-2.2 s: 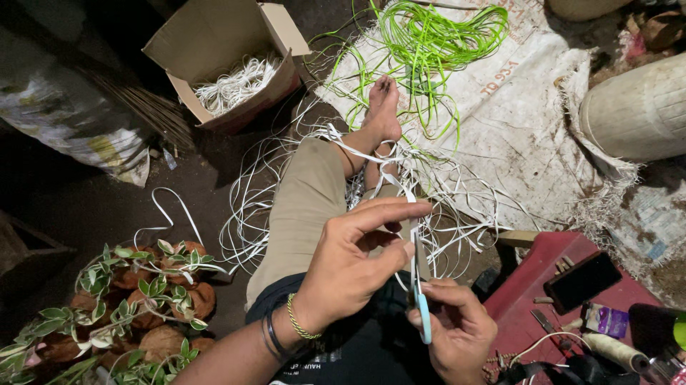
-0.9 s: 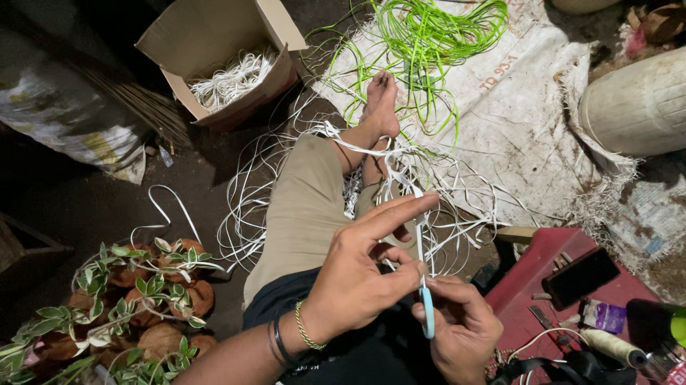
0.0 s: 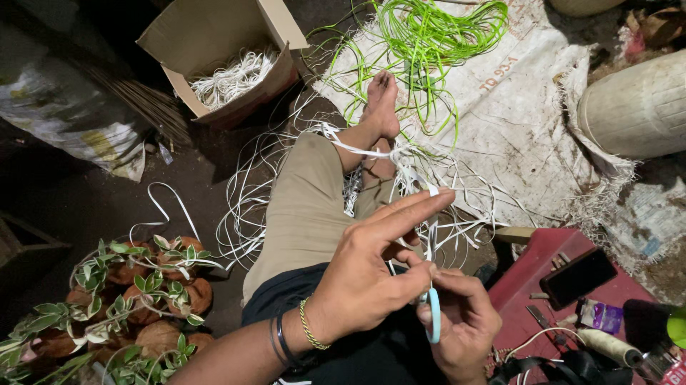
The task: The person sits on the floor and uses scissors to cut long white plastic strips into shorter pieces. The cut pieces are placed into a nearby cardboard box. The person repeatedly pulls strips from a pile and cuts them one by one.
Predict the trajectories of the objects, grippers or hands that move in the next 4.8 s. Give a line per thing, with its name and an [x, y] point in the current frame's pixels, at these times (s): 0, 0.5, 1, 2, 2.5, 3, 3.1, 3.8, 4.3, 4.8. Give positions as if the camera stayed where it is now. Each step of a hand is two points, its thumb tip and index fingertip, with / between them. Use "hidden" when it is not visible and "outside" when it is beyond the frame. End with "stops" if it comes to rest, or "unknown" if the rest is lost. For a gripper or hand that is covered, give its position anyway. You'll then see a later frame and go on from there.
long white plastic strip: [433, 233] [429, 232] [414, 232] [428, 231] [414, 230] [427, 227] [428, 228] [422, 227] stops
left hand: [421, 263]/[448, 195] [421, 264]/[445, 192] [411, 244]/[428, 204] [416, 258]/[443, 194] [414, 243]/[433, 204] [415, 255]/[441, 195] [417, 255]/[443, 194] [415, 249]/[435, 196] stops

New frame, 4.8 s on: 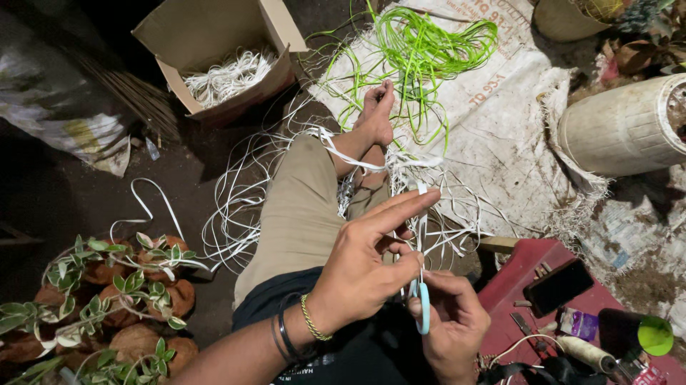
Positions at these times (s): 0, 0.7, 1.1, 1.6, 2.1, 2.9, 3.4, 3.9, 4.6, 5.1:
left hand: [413, 255]/[436, 196] [407, 245]/[427, 201] [410, 253]/[435, 196] [410, 253]/[432, 195] [407, 238]/[423, 199] [414, 251]/[434, 196] [408, 240]/[425, 193] [410, 248]/[433, 191] [406, 238]/[426, 193] [407, 249]/[431, 196]

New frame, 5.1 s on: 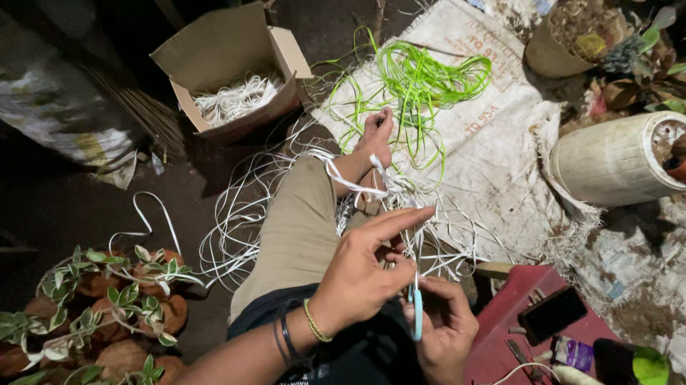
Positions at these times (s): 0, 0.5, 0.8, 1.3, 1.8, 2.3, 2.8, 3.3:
left hand: [407, 263]/[429, 213] [408, 261]/[428, 208] [408, 262]/[429, 209] [405, 249]/[424, 213] [412, 262]/[435, 208] [411, 263]/[432, 207] [406, 249]/[426, 213] [408, 250]/[432, 204]

